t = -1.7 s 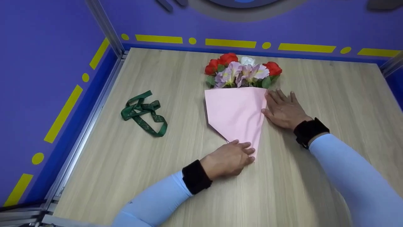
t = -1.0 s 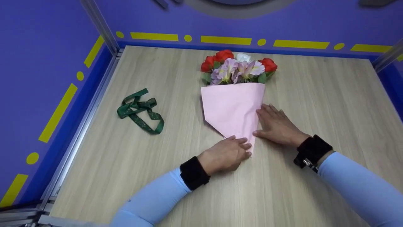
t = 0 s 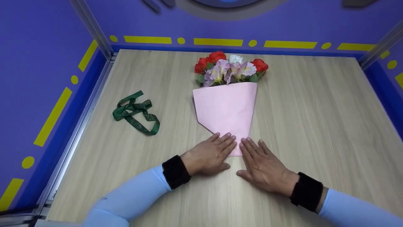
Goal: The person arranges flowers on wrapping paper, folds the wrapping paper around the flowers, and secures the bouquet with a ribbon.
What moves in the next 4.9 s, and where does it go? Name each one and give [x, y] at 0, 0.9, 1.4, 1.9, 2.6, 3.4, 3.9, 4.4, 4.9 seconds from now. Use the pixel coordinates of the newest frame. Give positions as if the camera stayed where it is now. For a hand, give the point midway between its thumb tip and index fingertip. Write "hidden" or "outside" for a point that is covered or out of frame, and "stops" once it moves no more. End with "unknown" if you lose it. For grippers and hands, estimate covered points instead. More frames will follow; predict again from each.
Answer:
flower bouquet wrapped in pink paper: [227, 100] [227, 100] [227, 100] [227, 100] [227, 100] [227, 100] [227, 100] [234, 100] [240, 99]
left hand: [236, 155] [207, 137] [187, 125] [236, 128] [234, 128] [214, 125] [211, 125] [212, 127] [212, 129]
right hand: [242, 160] [240, 162] [239, 161] [246, 137] [247, 132] [240, 122] [217, 116] unknown

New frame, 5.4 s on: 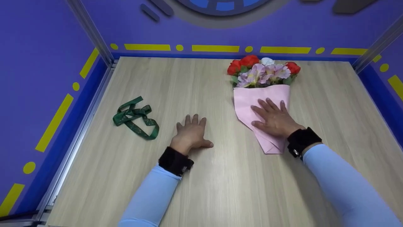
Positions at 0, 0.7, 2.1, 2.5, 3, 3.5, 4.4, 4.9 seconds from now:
flower bouquet wrapped in pink paper: [263, 101] [296, 97] stops
green ribbon: [136, 117] [136, 117] [136, 117] [133, 116] [157, 117] [200, 127] [230, 141] [235, 138]
right hand: [255, 117] [286, 113] [281, 108] [275, 111] [256, 117] [225, 135] [249, 146] [262, 141]

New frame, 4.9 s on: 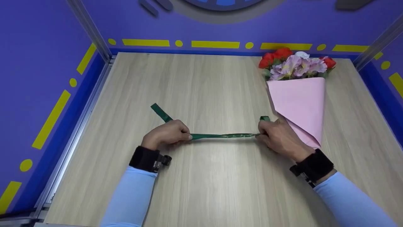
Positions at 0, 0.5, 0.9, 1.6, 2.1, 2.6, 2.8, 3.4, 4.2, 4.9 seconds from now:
green ribbon: [236, 136] [237, 130] [232, 138] [233, 134] [230, 136] [230, 138] [230, 137] [233, 141] [235, 142] [246, 144]
left hand: [190, 143] [188, 141] [183, 141] [165, 137] [165, 136] [166, 136] [164, 136] [149, 137] [177, 147] [144, 146]
right hand: [262, 139] [268, 136] [258, 140] [284, 156] [267, 145] [265, 143] [274, 143] [303, 146] [247, 145] [274, 146]

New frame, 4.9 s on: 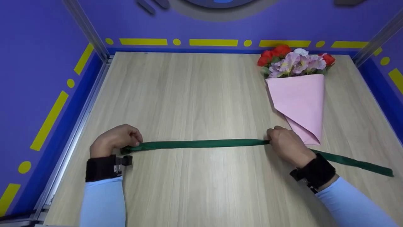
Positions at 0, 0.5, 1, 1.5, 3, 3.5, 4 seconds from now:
left hand: [143, 146] [156, 137] [190, 146] [193, 144] [195, 147] [195, 146] unknown
right hand: [273, 144] [266, 142] [263, 145] [279, 125] [301, 113] [293, 111] unknown

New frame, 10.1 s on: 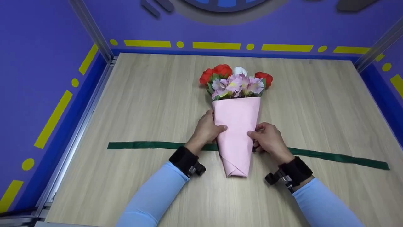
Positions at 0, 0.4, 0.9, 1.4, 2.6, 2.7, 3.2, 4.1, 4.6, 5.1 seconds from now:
green ribbon: [245, 148] [245, 148] [245, 148] [245, 148] [254, 147] [255, 146] [256, 142] stops
left hand: [221, 120] [221, 121] [220, 121] [218, 129] [172, 144] [172, 141] [182, 124] [186, 112] [207, 103] [218, 101]
right hand: [253, 133] [253, 133] [254, 132] [255, 133] [282, 150] [282, 149] [280, 143] [283, 130] [290, 120] [296, 115]

